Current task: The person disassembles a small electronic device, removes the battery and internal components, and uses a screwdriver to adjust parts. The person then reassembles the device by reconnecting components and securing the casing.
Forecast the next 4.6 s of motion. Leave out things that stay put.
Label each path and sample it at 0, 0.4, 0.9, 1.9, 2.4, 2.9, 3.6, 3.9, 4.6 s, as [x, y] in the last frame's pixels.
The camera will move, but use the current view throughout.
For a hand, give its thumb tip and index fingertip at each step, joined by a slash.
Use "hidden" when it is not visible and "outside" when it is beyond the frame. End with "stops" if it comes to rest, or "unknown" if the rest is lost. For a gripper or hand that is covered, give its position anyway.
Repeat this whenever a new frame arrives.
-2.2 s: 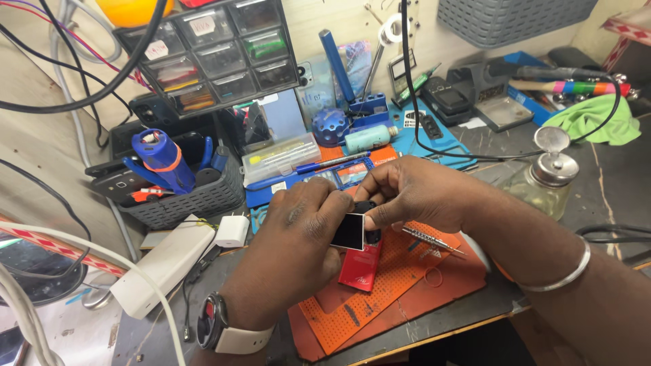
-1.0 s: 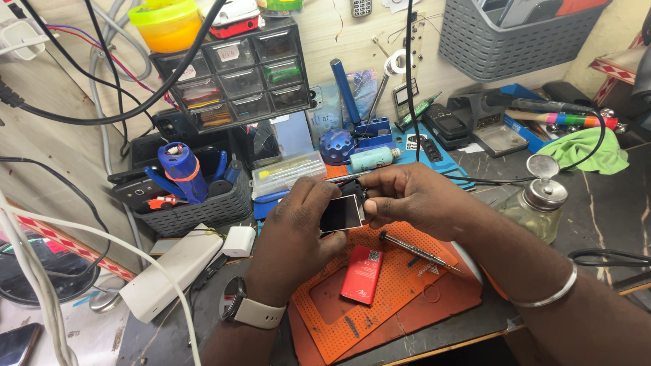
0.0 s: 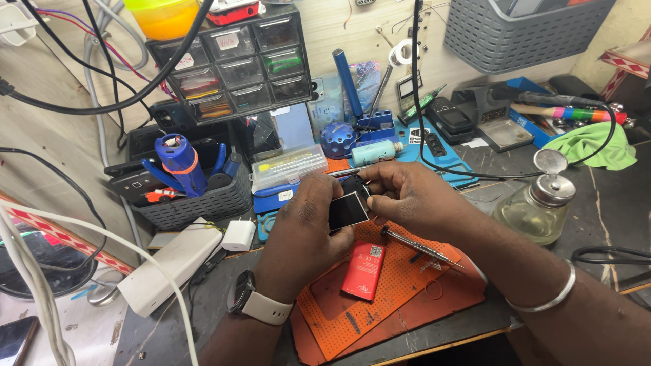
opened keypad phone with screen and circuit board: [347, 210] [350, 213] [349, 220] [348, 225] [343, 225] [344, 221] [345, 225] [348, 226] [345, 214]
small black plastic cover: [353, 186] [354, 192] [357, 192] [353, 191] [346, 191] [344, 190] [345, 191] [342, 190] [341, 179]
left hand: [349, 224]/[335, 192] [352, 231]/[336, 199] [363, 243]/[338, 206] [341, 194]/[342, 189] [335, 187]/[338, 186] [332, 187]/[333, 185] [336, 189]/[339, 186] [342, 197]/[341, 193] [332, 193]/[337, 177]
right hand: [371, 205]/[356, 185] [371, 204]/[352, 186] [376, 194]/[371, 178] [361, 206]/[367, 186] [360, 198]/[364, 187] [357, 192]/[365, 181] [358, 201]/[352, 193] [357, 200]/[346, 191] [356, 198]/[359, 170]

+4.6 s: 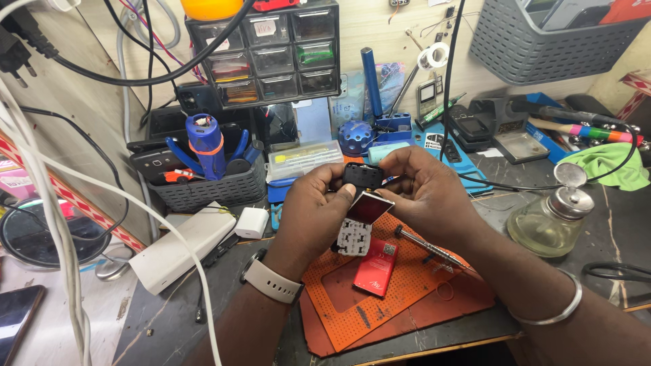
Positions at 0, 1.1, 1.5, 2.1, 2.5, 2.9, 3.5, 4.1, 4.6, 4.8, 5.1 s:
opened keypad phone with screen and circuit board: [363, 210] [349, 189] [362, 200] [363, 202] [364, 204] [366, 205] [381, 213] [384, 214] [379, 216] stops
silver precision screwdriver: [433, 251] [411, 224] [437, 142] [425, 154] [427, 151] [430, 149] [410, 169] [409, 168] [404, 164] stops
small black plastic cover: [362, 176] [339, 157] [358, 169] [360, 172] hidden hidden hidden hidden [374, 181] [372, 177] [367, 175]
left hand: [352, 189]/[358, 174] [331, 170]/[333, 154] [347, 182]/[350, 160] [351, 185]/[357, 160] [356, 180]/[361, 163] [361, 189]/[359, 163] [373, 204]/[378, 165] [377, 205]/[365, 161] [366, 188]/[360, 181] [359, 184]/[356, 179] [354, 178]/[356, 174]
right hand: [376, 196]/[380, 169] [417, 236]/[424, 225] [424, 157]/[438, 135] [410, 164]/[422, 147] [414, 162]/[419, 144] [405, 159]/[403, 157] [386, 185]/[384, 182] [387, 187]/[379, 183] [394, 177]/[380, 178] [392, 186]/[378, 175] [386, 195]/[377, 179]

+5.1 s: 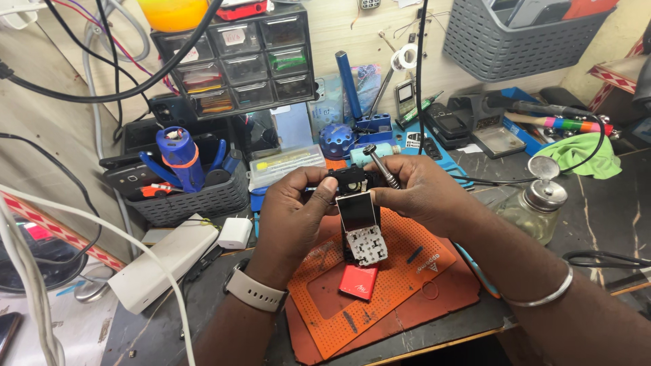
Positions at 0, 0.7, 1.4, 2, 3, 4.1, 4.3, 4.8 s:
opened keypad phone with screen and circuit board: [359, 217] [366, 218] [368, 216] [369, 213] [373, 202] [376, 205] [371, 212] [369, 222]
silver precision screwdriver: [384, 169] [384, 170] [392, 166] [395, 163] [408, 153] [406, 154] [399, 158] [393, 164]
small black plastic cover: [348, 178] [355, 181] [356, 182] [355, 181] hidden [388, 223] [351, 177] [324, 173]
left hand: [334, 183]/[337, 178] [341, 191]/[345, 189] [339, 190]/[340, 184] [338, 191]/[338, 190] [381, 240]/[383, 231] [365, 227]/[371, 214] [332, 186]/[334, 177] [308, 175]/[311, 181]
right hand: [367, 198]/[358, 182] [367, 193]/[363, 193] [372, 192]/[371, 181] [374, 187]/[367, 177] [383, 173]/[382, 165] [383, 174]/[382, 164] [377, 179]/[375, 171] [370, 189]/[368, 180]

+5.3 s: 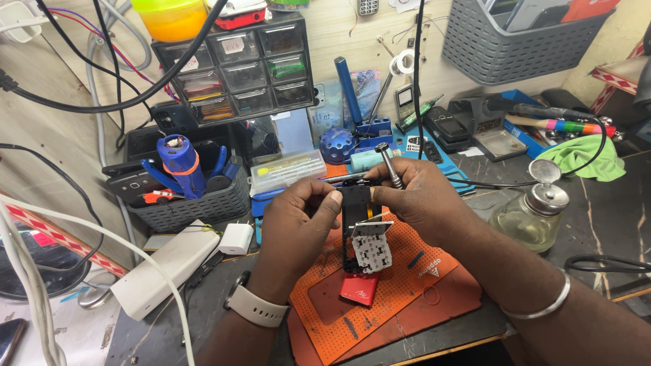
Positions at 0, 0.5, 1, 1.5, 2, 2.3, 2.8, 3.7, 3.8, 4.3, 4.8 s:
opened keypad phone with screen and circuit board: [365, 226] [366, 231] [363, 232] [364, 234] [361, 237] [357, 240] [354, 241] [350, 244] [352, 244] [361, 241] [367, 244]
silver precision screwdriver: [392, 169] [379, 180] [383, 168] [382, 168] [376, 174] [374, 174] [376, 174] [371, 177] [374, 177] [380, 175] [380, 173]
left hand: [337, 196]/[337, 198] [333, 193]/[331, 198] [334, 197]/[333, 204] [338, 201]/[333, 196] [339, 201]/[340, 205] [338, 200]/[338, 203] [336, 199]/[342, 202] [334, 201]/[334, 203] [334, 200]/[338, 202] [348, 219]/[343, 189] [337, 211]/[330, 197]

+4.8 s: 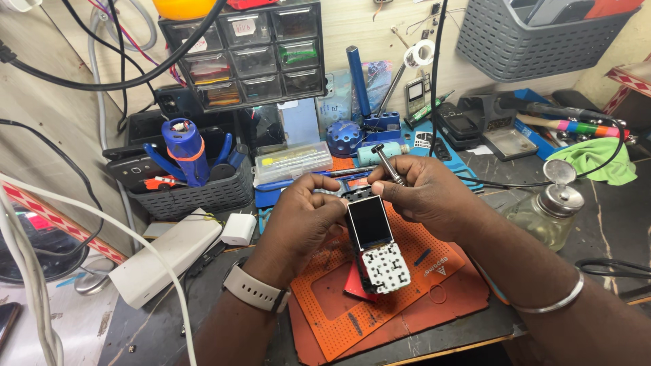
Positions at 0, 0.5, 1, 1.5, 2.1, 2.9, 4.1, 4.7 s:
opened keypad phone with screen and circuit board: [374, 240] [370, 232] [370, 233] [368, 235] [369, 226] [374, 211] [361, 228] [335, 279]
silver precision screwdriver: [391, 168] [382, 175] [390, 172] [387, 176] [391, 169] [404, 167] [389, 186] [413, 159]
small black plastic cover: [359, 193] [362, 189] [362, 189] [355, 188] [358, 185] [366, 179] [354, 184] hidden
left hand: [344, 205]/[338, 190] [347, 196]/[342, 178] [347, 197]/[345, 180] [353, 203]/[360, 194] [352, 197]/[362, 185] [349, 194]/[360, 178] [351, 191]/[359, 179] [357, 238]/[356, 241]
right hand: [376, 187]/[373, 185] [375, 197]/[373, 198] [373, 195]/[366, 195] [374, 203]/[366, 204] [382, 184]/[376, 197] [396, 182]/[380, 181] [383, 204]/[367, 191] [405, 150]/[405, 158]

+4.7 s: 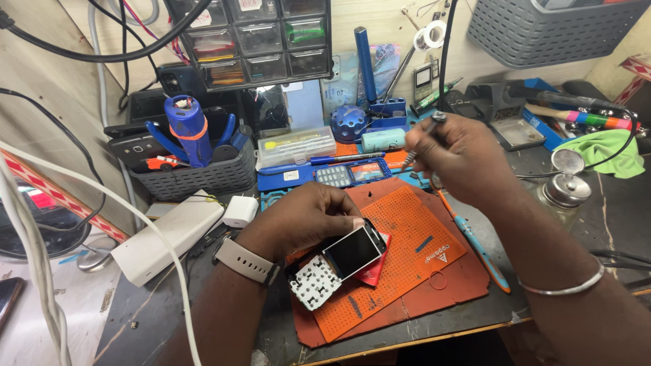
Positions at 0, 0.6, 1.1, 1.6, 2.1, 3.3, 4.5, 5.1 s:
opened keypad phone with screen and circuit board: [336, 265] [337, 258] [337, 258] [337, 258] [337, 258] [337, 258] [337, 258] [366, 260]
silver precision screwdriver: [419, 145] [412, 145] [374, 173] [331, 214] [382, 159] [382, 162] [400, 146] [402, 147]
left hand: [360, 225]/[357, 229] [301, 164]/[300, 158] [307, 174]/[304, 175] [296, 157]/[294, 163] [343, 197]/[343, 182] [344, 195]/[345, 190] [373, 258]/[349, 197] [394, 286]/[372, 243]
right hand: [411, 136]/[410, 145] [412, 145]/[416, 125] [375, 176]/[372, 154] [341, 219]/[334, 211] [396, 150]/[395, 137] [392, 159]/[390, 143] [410, 141]/[412, 127] [410, 142]/[412, 126]

